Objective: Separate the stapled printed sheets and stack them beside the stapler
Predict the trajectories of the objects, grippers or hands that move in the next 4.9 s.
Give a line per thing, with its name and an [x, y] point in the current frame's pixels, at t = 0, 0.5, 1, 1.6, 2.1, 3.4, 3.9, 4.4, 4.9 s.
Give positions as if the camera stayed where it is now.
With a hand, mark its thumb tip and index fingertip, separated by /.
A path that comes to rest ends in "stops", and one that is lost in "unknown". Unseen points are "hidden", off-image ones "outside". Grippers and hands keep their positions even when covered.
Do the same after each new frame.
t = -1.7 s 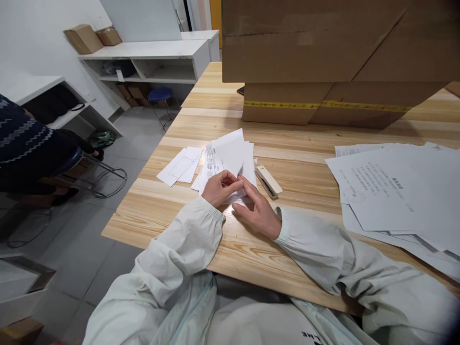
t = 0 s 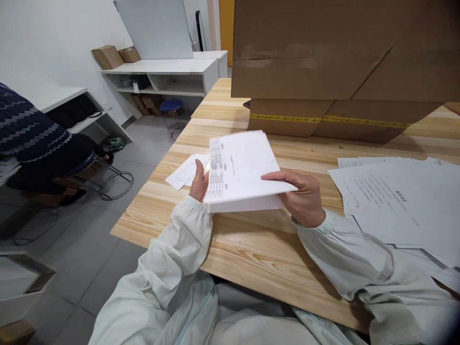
white sheet with narrow printed table: [244, 167] [261, 155] [342, 89] [358, 98] hidden [238, 172] [244, 169] [305, 201] [312, 219]
blank white sheet: [246, 203] [248, 193] [253, 201] [254, 207] [251, 195] [247, 212] [244, 172] [305, 204] [312, 222]
left hand: [201, 155]/[229, 161] [214, 170]/[231, 170] [239, 184]/[243, 179] [242, 189]/[247, 182] [232, 175]/[240, 173] [214, 163]/[227, 160] [222, 165]/[222, 153] [269, 240]/[265, 209] [265, 215]/[254, 209]
right hand: [266, 183]/[264, 181] [285, 166]/[271, 176] [358, 125]/[355, 162] [386, 113]/[379, 139] unknown

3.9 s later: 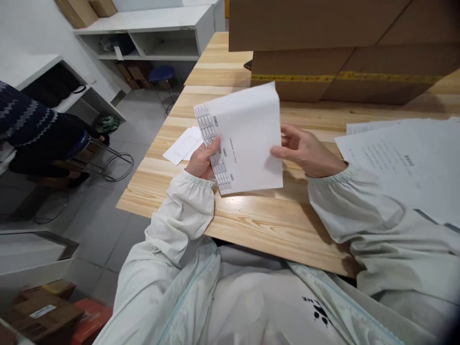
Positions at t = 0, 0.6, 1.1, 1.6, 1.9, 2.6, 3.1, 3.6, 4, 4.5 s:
white sheet with narrow printed table: [243, 139] [302, 167] [308, 184] [298, 183] [294, 187] [303, 230] [318, 185] [312, 213] [315, 222] [316, 211]
blank white sheet: [243, 142] [306, 172] [312, 189] [302, 188] [297, 192] [310, 241] [325, 192] [318, 219] [319, 226] [321, 214]
left hand: [220, 136]/[219, 123] [268, 207]/[265, 179] [265, 184]/[254, 179] [266, 190]/[257, 184] [258, 184]/[252, 187] [288, 210]/[279, 193] [280, 197]/[280, 187] [316, 239]/[299, 198] [316, 235]/[310, 213] [305, 221]/[303, 200]
right hand: [271, 151]/[267, 130] [301, 190]/[303, 198] [303, 202]/[302, 191] [297, 203]/[295, 194] [294, 207]/[291, 194] [313, 218]/[301, 201] [307, 205]/[318, 186] [322, 206]/[322, 195] [319, 210]/[323, 187] [331, 195]/[329, 172]

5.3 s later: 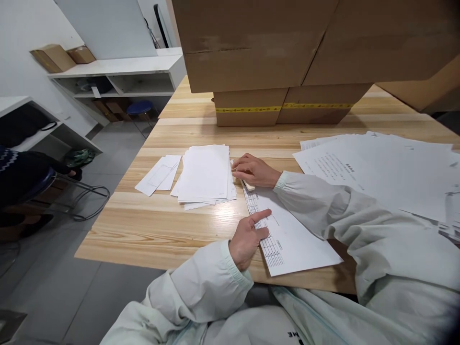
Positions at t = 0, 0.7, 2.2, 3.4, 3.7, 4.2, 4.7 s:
white sheet with narrow printed table: [291, 235] [292, 243] [352, 176] stops
white sheet with large printed table: [205, 172] [205, 172] [205, 172] [206, 166] [205, 167] [205, 167] [201, 180]
white sheet with corner mark: hidden hidden hidden hidden hidden [206, 169] [203, 182]
left hand: [273, 232]/[271, 212] [273, 232]/[271, 213] [224, 196]/[221, 189] [210, 181]/[211, 183] [210, 181]/[210, 182] [202, 178]/[197, 164] [180, 170]/[191, 167]
right hand: [234, 175]/[239, 181] [228, 171]/[231, 174] [302, 174]/[300, 157] [224, 187]/[218, 175] [228, 191]/[214, 170] [223, 178]/[218, 180] [238, 195]/[231, 196]

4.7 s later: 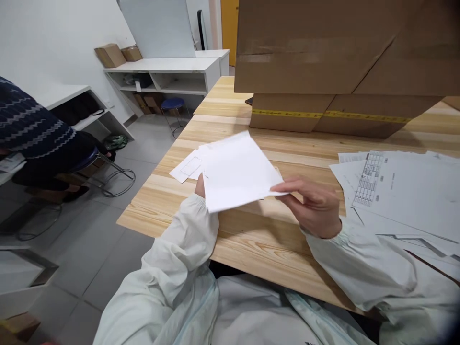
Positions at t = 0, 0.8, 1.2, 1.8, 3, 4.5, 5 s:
white sheet with large printed table: [239, 172] [258, 164] [278, 161] [344, 124] [269, 182] [309, 203] [330, 208]
white sheet with corner mark: [239, 175] [254, 200] [262, 201] [264, 225] [258, 229] [303, 201] [320, 205]
left hand: [215, 161]/[225, 160] [223, 163]/[243, 163] [229, 179]/[236, 167] [250, 193]/[258, 187] [235, 173]/[250, 175] [289, 200]/[291, 191] [312, 192]/[293, 195]
right hand: [278, 192]/[274, 191] [305, 187]/[304, 186] [332, 179]/[330, 181] [402, 136]/[413, 143] [318, 214]/[306, 202] [303, 221]/[299, 215] [300, 219]/[300, 211]

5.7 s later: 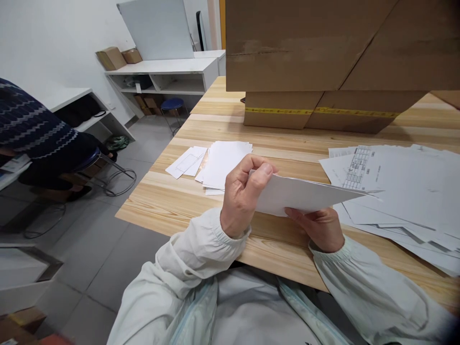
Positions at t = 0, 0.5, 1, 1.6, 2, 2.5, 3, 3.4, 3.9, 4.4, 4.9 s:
white sheet with large printed table: [302, 195] [303, 197] [300, 215] [310, 237] [308, 232] [305, 229] [298, 233] [306, 223] [334, 202] [375, 173] [375, 173]
white sheet with corner mark: [302, 196] [303, 199] [299, 217] [310, 239] [308, 234] [305, 231] [298, 235] [305, 224] hidden hidden hidden
left hand: [269, 163]/[276, 177] [276, 160]/[275, 183] [274, 198]/[258, 166] [282, 225]/[292, 219] [279, 218]/[289, 212] [278, 213]/[286, 208] [276, 214]/[284, 207] [279, 222]/[298, 229] [246, 177]/[252, 174] [238, 188]/[239, 179] [236, 186]/[239, 178]
right hand: [287, 209]/[288, 204] [287, 211]/[289, 207] [307, 219]/[303, 228] [320, 239]/[313, 247] [317, 231]/[312, 243] [275, 154]/[270, 157] [245, 161]/[243, 164] [362, 186]/[344, 183] unknown

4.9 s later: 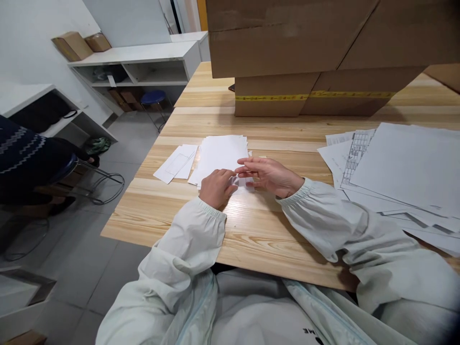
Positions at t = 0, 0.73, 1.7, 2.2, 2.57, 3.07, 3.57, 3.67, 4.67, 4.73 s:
white sheet with text and stamp: [223, 157] [223, 156] [223, 153] [223, 154] [224, 154] [221, 154] [214, 139] [212, 144] [287, 67] [318, 54]
blank white sheet: hidden hidden hidden hidden hidden hidden [218, 144] [231, 185] [242, 177] [243, 177]
left hand: [234, 185]/[235, 177] [225, 172]/[226, 175] unknown
right hand: [242, 164]/[238, 163] [243, 165]/[240, 162] [242, 167]/[235, 167] [242, 167]/[235, 167] [240, 165]/[237, 165] [237, 178]/[232, 159] [243, 162]/[242, 157] [241, 160]/[239, 160] [321, 92]/[319, 116] [342, 78]/[340, 108]

